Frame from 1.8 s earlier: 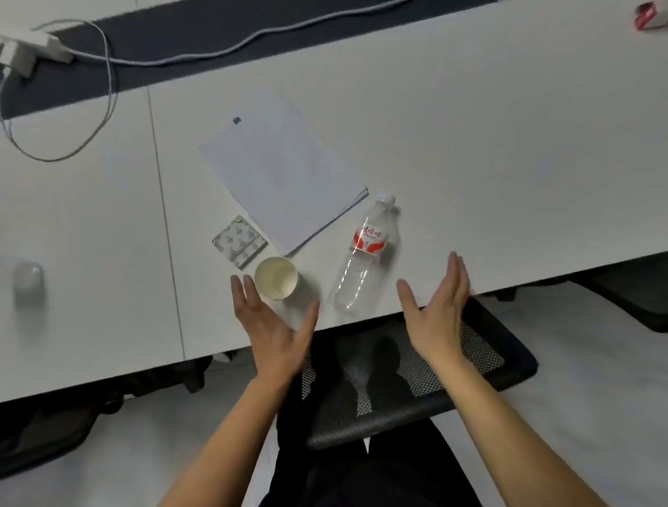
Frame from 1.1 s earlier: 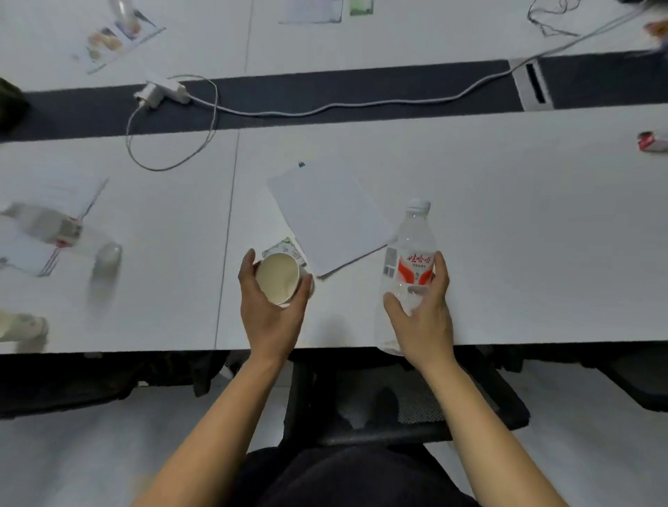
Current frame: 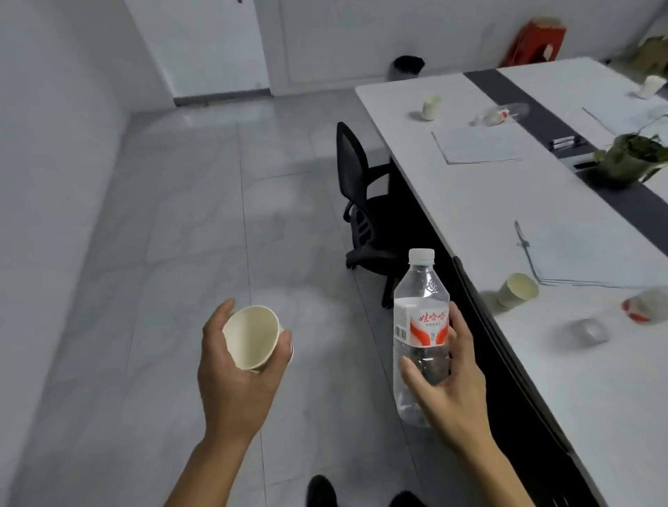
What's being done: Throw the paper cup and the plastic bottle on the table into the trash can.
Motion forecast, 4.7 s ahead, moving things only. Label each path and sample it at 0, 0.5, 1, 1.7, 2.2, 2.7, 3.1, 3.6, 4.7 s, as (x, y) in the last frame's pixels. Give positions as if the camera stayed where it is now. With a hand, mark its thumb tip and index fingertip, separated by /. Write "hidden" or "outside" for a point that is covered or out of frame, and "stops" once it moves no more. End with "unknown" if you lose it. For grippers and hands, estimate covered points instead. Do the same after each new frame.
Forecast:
paper cup: (254, 338) (219, 169) (192, 65) outside outside outside outside outside (402, 63)
clear plastic bottle with red label: (422, 335) (316, 169) (263, 68) (320, 12) outside outside outside outside (408, 65)
left hand: (293, 339)/(235, 300) (235, 163)/(210, 153) (204, 57)/(185, 56) outside outside outside outside outside outside/(416, 3)
right hand: (399, 364)/(446, 304) (303, 182)/(328, 147) (254, 75)/(268, 51) (309, 14)/(326, 5) outside outside outside outside (432, 9)/(435, 14)

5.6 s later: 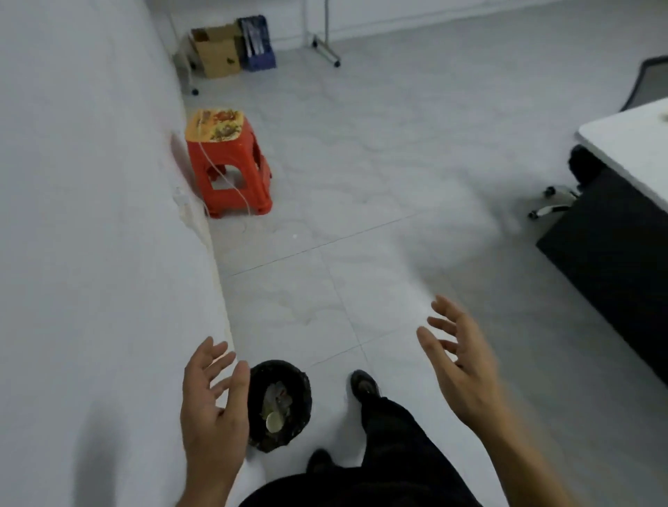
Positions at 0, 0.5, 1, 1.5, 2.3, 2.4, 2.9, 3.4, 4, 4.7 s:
left hand: (242, 365)/(217, 337) (640, 472)/(638, 421) outside outside unknown
right hand: (425, 331)/(435, 297) outside unknown

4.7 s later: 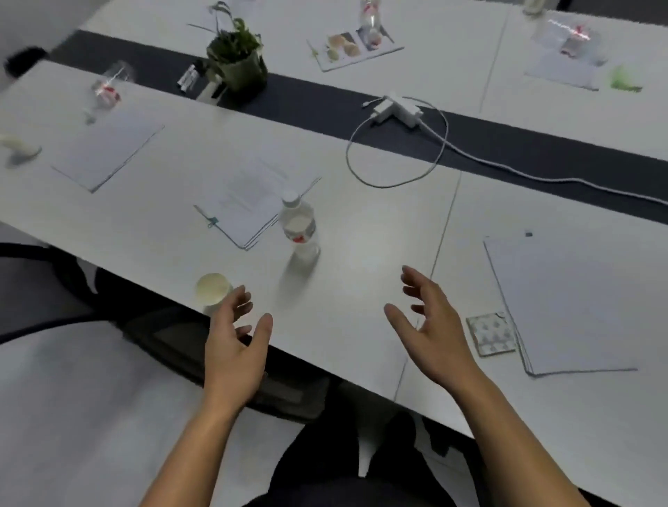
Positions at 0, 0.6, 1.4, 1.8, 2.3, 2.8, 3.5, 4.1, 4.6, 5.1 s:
paper cup: (213, 291) (216, 290) (116, 431) outside outside outside outside outside outside outside
clear plastic bottle with red label: (301, 228) (297, 225) (271, 321) outside outside outside outside outside outside outside
left hand: (264, 313)/(244, 285) (235, 285)/(199, 274) (141, 418)/(61, 419) outside outside outside outside outside outside outside
right hand: (387, 307)/(400, 266) (281, 247)/(320, 211) (261, 360)/(276, 311) outside outside outside outside outside outside outside

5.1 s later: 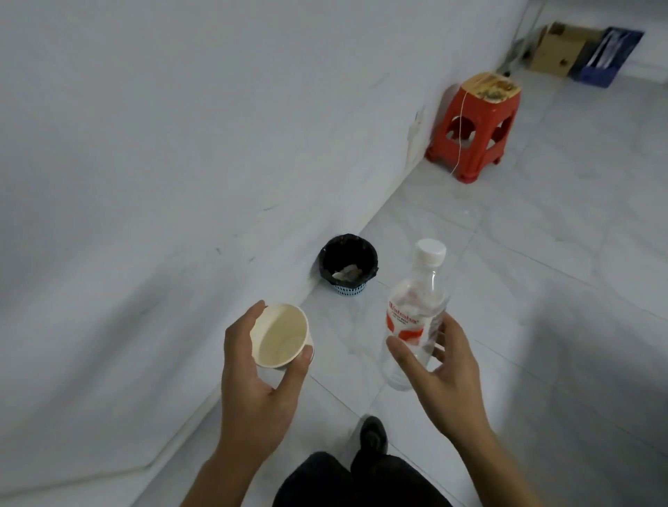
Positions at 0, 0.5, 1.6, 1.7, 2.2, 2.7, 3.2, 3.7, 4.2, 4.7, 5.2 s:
paper cup: (281, 337) (303, 168) (338, 264) (339, 269) (337, 269) (337, 269) (337, 269) hidden hidden hidden hidden
clear plastic bottle with red label: (415, 315) (380, 168) (359, 264) (358, 263) (359, 262) (359, 262) (359, 262) hidden hidden hidden hidden
left hand: (308, 354)/(269, 306) (317, 180)/(300, 155) (346, 266)/(335, 258) (347, 271)/(335, 263) (337, 233)/(332, 231) (338, 116)/(331, 114) (371, 62)/(369, 52) (427, 173)/(451, 160) outside outside unknown
right hand: (396, 343)/(422, 310) (365, 176)/(386, 171) (357, 259)/(368, 265) (357, 258)/(368, 265) (369, 232)/(374, 234) (395, 126)/(403, 127) (445, 83)/(463, 83) (429, 262)/(458, 274) outside unknown

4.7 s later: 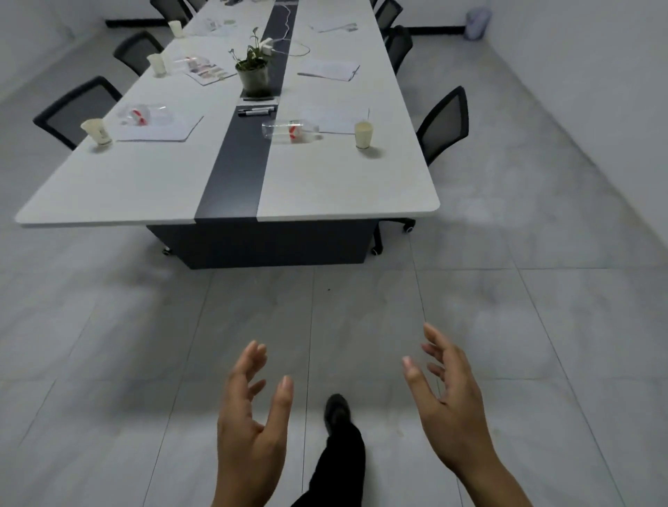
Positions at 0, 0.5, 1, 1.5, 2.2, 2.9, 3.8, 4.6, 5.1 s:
paper cup: (363, 134) (363, 134) (363, 134) (363, 134) (360, 106) (308, 95) (89, 380) outside outside
clear plastic bottle with red label: (290, 131) (290, 131) (290, 131) (290, 131) (294, 91) (231, 93) outside hidden hidden
left hand: (287, 385)/(258, 338) (311, 152)/(294, 135) (312, 101)/(296, 89) (299, 127)/(295, 110) (302, 85)/(287, 79) (243, 78)/(207, 78) outside unknown
right hand: (409, 364)/(422, 324) (391, 167)/(406, 146) (361, 108)/(368, 97) (351, 125)/(374, 117) (346, 102)/(369, 94) (298, 97)/(309, 73) (115, 396)/(33, 367) outside unknown

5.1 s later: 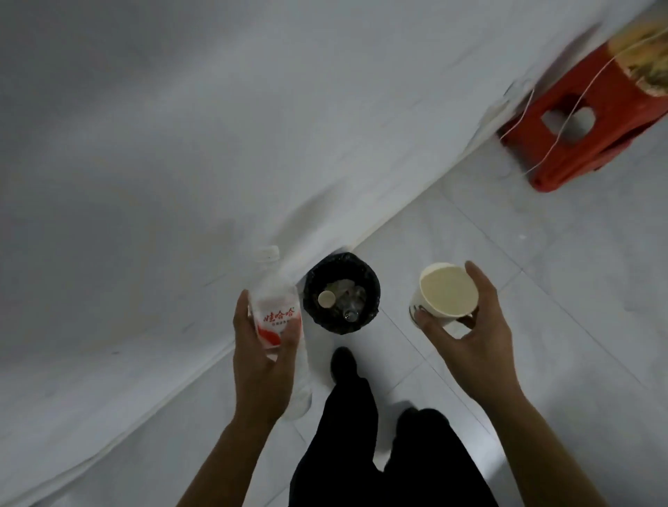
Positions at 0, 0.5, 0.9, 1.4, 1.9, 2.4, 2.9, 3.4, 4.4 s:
paper cup: (445, 294) (367, 286) (325, 294) (328, 300) (328, 300) (328, 300) hidden hidden hidden
clear plastic bottle with red label: (279, 329) (315, 291) (301, 297) (331, 281) (341, 292) (341, 292) hidden hidden hidden
left hand: (294, 316)/(254, 284) (322, 283)/(301, 276) (309, 299)/(291, 285) (334, 287)/(335, 271) (335, 288)/(324, 277) (362, 291)/(336, 246) outside outside unknown
right hand: (416, 318)/(464, 267) (357, 290)/(375, 271) (324, 305)/(331, 279) (373, 300)/(379, 280) (393, 299)/(399, 286) (570, 308)/(581, 269) outside outside unknown

